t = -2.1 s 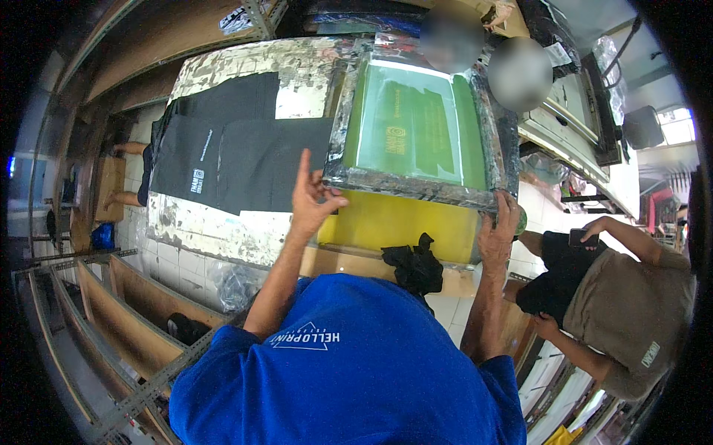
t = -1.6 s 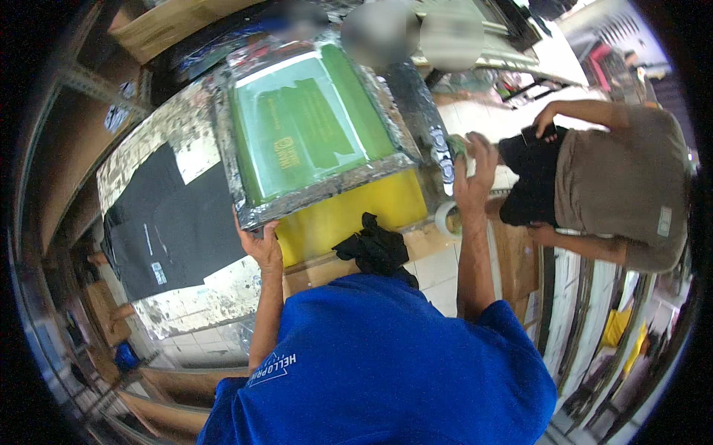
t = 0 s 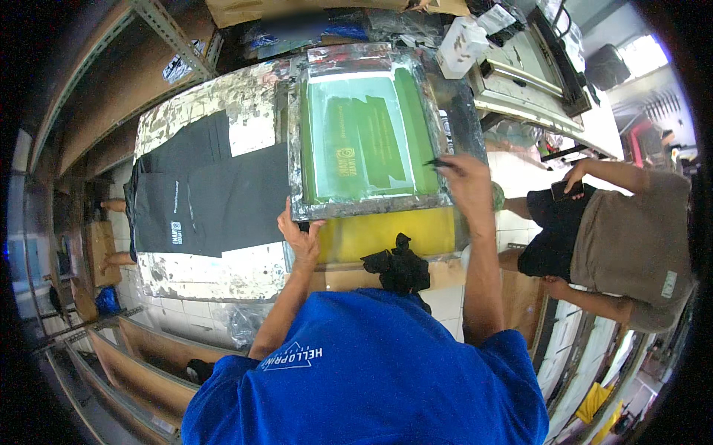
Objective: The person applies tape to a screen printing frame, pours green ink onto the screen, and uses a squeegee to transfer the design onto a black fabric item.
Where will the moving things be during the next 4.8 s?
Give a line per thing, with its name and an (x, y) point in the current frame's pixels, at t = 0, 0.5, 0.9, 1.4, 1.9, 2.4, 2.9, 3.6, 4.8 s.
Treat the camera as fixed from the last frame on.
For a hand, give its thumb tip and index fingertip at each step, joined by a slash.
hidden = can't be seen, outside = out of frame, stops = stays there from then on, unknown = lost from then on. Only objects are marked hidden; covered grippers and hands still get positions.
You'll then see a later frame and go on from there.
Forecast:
small dark wiping pad: (437, 162) (385, 106) (388, 141) (393, 148) (393, 182) (490, 12) hidden hidden (382, 143)
translucent white plastic bottle: (461, 47) (461, 47) (461, 47) (461, 47) (461, 47) (461, 47) (465, 52) (478, 66) (455, 51)
left hand: (327, 218)/(288, 199) (337, 226)/(296, 205) (338, 229)/(296, 208) (336, 229)/(295, 208) (334, 229)/(294, 208) (331, 231)/(293, 210) (333, 233)/(294, 210) (331, 228)/(292, 208) (336, 231)/(295, 208)
right hand: (443, 170)/(444, 160) (385, 111)/(383, 109) (395, 142)/(392, 139) (399, 149)/(397, 148) (402, 175)/(399, 169) (488, 15)/(489, 9) (473, 39)/(488, 20) (502, 61)/(522, 61) (390, 147)/(383, 145)

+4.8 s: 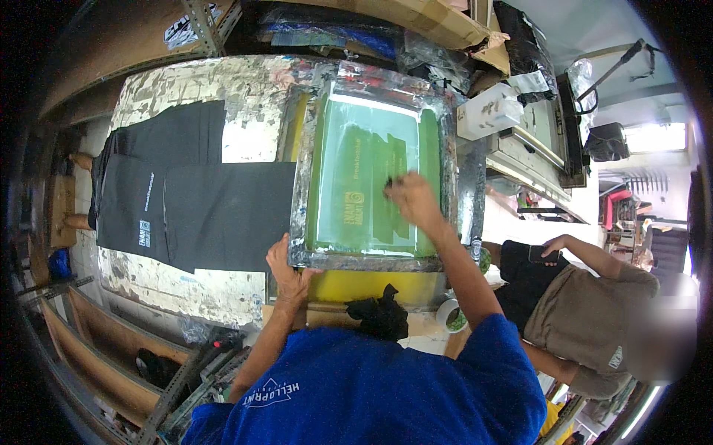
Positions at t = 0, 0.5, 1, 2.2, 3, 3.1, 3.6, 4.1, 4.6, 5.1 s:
green mesh screen printing frame: (374, 176) (378, 176) (375, 180) (374, 175) (369, 178) (371, 179) (381, 187) stops
crumpled black rag: (380, 315) (380, 315) (380, 315) (380, 315) (380, 315) (380, 315) (380, 315) (368, 289) hidden hidden
small dark wiping pad: (390, 186) (388, 179) (395, 188) (392, 221) (387, 213) (404, 231) (485, 214) hidden hidden hidden
left hand: (325, 269)/(284, 235) (328, 268)/(287, 233) (328, 269)/(286, 233) (329, 270)/(289, 234) (316, 263)/(277, 229) (315, 261)/(275, 227) (301, 244)/(278, 223) (303, 246)/(270, 214) (305, 264)/(274, 226) (311, 265)/(276, 227)
right hand: (398, 193)/(391, 188) (390, 183)/(391, 183) (398, 193)/(400, 191) (392, 211)/(393, 207) (391, 214)/(393, 211) (404, 236)/(404, 231) (483, 216)/(485, 216) (364, 292)/(368, 281) (429, 204)/(414, 190) (426, 206)/(410, 193)

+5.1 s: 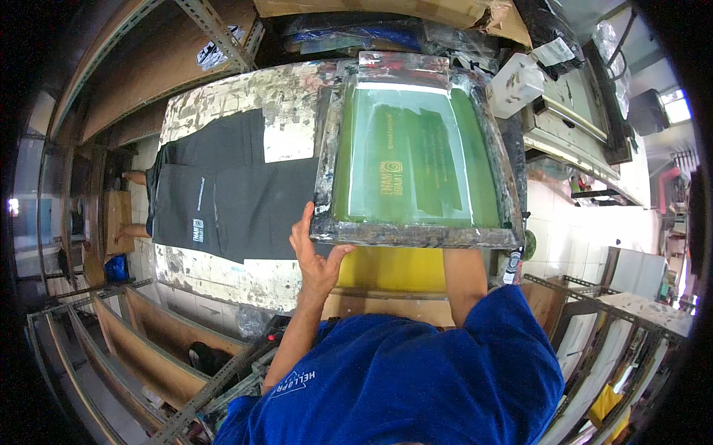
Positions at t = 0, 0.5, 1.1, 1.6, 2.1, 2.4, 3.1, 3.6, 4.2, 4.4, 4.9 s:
ink-stained squeegee: (403, 70) (403, 70) (403, 70) (393, 73) (387, 73) (387, 90) (406, 206) (401, 207) (401, 200) (402, 160) (388, 77)
left hand: (349, 245)/(309, 208) (354, 244)/(311, 209) (359, 245)/(318, 217) (369, 248)/(330, 218) (369, 248)/(330, 219) (369, 248)/(329, 219) (368, 244)/(328, 216) (367, 242)/(328, 214) (362, 243)/(332, 217) (360, 246)/(331, 222) (361, 250)/(331, 222)
right hand: (467, 179)/(449, 169) (468, 178)/(447, 167) (426, 307)/(427, 296) (408, 86)/(411, 51) (414, 76)/(405, 59) (416, 97)/(405, 83) (434, 205)/(419, 198) (428, 218)/(405, 179) (424, 215)/(410, 177) (424, 175)/(415, 140) (409, 90)/(399, 56)

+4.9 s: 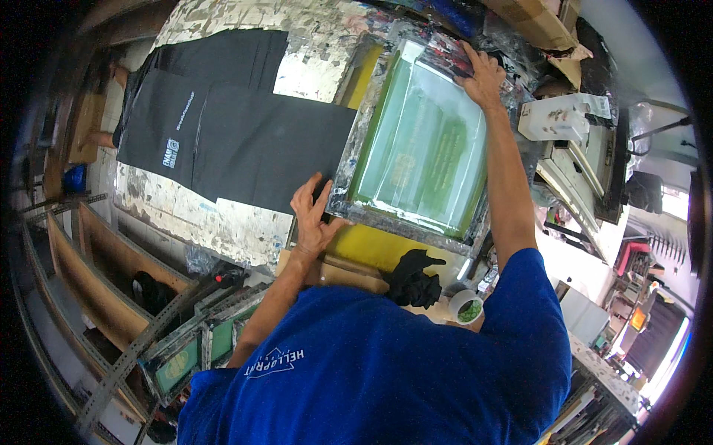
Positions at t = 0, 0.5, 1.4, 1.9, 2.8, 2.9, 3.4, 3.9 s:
green mesh screen printing frame: (423, 145) (434, 149) (500, 136) (496, 131) (492, 139) (491, 137) (494, 137) (488, 140)
crumpled black rag: (414, 280) (414, 280) (425, 254) (425, 254) (424, 262) (422, 261) (420, 262) (416, 273)
ink-stained squeegee: (448, 58) (485, 59) stops
left hand: (350, 220)/(330, 182) (353, 215)/(320, 176) (408, 132)/(376, 96) (406, 134)/(376, 101) (396, 140)/(379, 115) (396, 141)/(379, 117) (394, 133)/(379, 110) (402, 145)/(379, 116)
right hand: (456, 77)/(464, 42) (503, 215)/(516, 192) (422, 257)/(434, 245) (419, 254)/(431, 243) (418, 259)/(429, 253) (417, 259)/(428, 252) (416, 262)/(428, 249) (411, 274)/(418, 259)

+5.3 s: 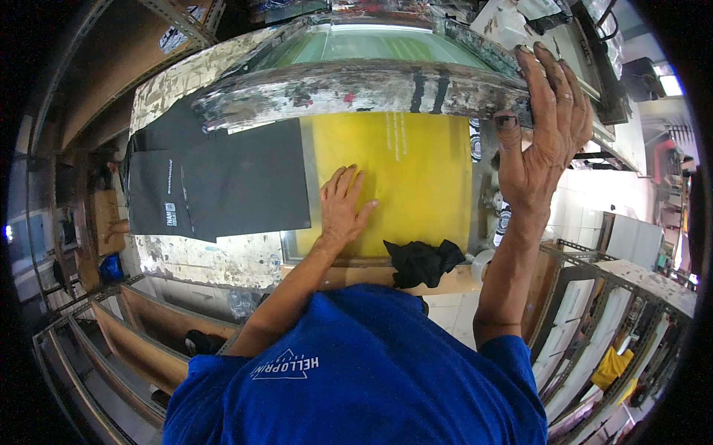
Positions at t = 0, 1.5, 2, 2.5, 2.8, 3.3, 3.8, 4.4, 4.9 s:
green mesh screen printing frame: (373, 61) (366, 49) (374, 50) (428, 57) (448, 65) (396, 76) (380, 71) (378, 72) (424, 58)
left hand: (376, 202)/(361, 175) (373, 201)/(361, 177) (371, 200)/(359, 175) (368, 199)/(360, 174) (361, 191)/(349, 167) (354, 179)/(343, 155) (352, 176)/(345, 151) (349, 178)/(344, 152) (356, 185)/(349, 165)
right hand: (497, 109)/(522, 52) (503, 101)/(526, 45) (496, 93)/(517, 42) (466, 96)/(504, 51) (450, 82)/(493, 38) (426, 45)/(457, 22) (416, 37)/(439, 19) (412, 41)/(441, 16) (436, 70)/(468, 32)

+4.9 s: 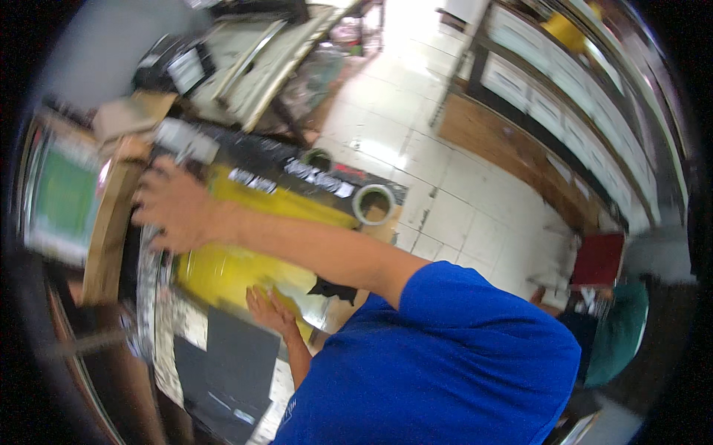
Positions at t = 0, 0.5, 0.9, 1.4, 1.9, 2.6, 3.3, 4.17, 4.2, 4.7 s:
green mesh screen printing frame: (150, 256) (144, 274) stops
crumpled black rag: (334, 290) (334, 290) (334, 290) (334, 290) (334, 290) (334, 266) (250, 238) (266, 233) (277, 234) (208, 254)
left hand: (269, 290)/(255, 287) (275, 284)/(259, 282) (274, 258)/(252, 253) (277, 258)/(259, 251) (280, 261)/(265, 256) (353, 271)/(350, 257) (274, 233)/(265, 226) (289, 232)/(280, 226) (302, 235)/(293, 228) (206, 246)/(197, 248)
right hand: (157, 250)/(142, 222) (159, 233)/(138, 210) (159, 228)/(135, 209) (160, 229)/(133, 212) (157, 230)/(132, 206) (160, 225)/(136, 206) (156, 224)/(132, 204) unknown

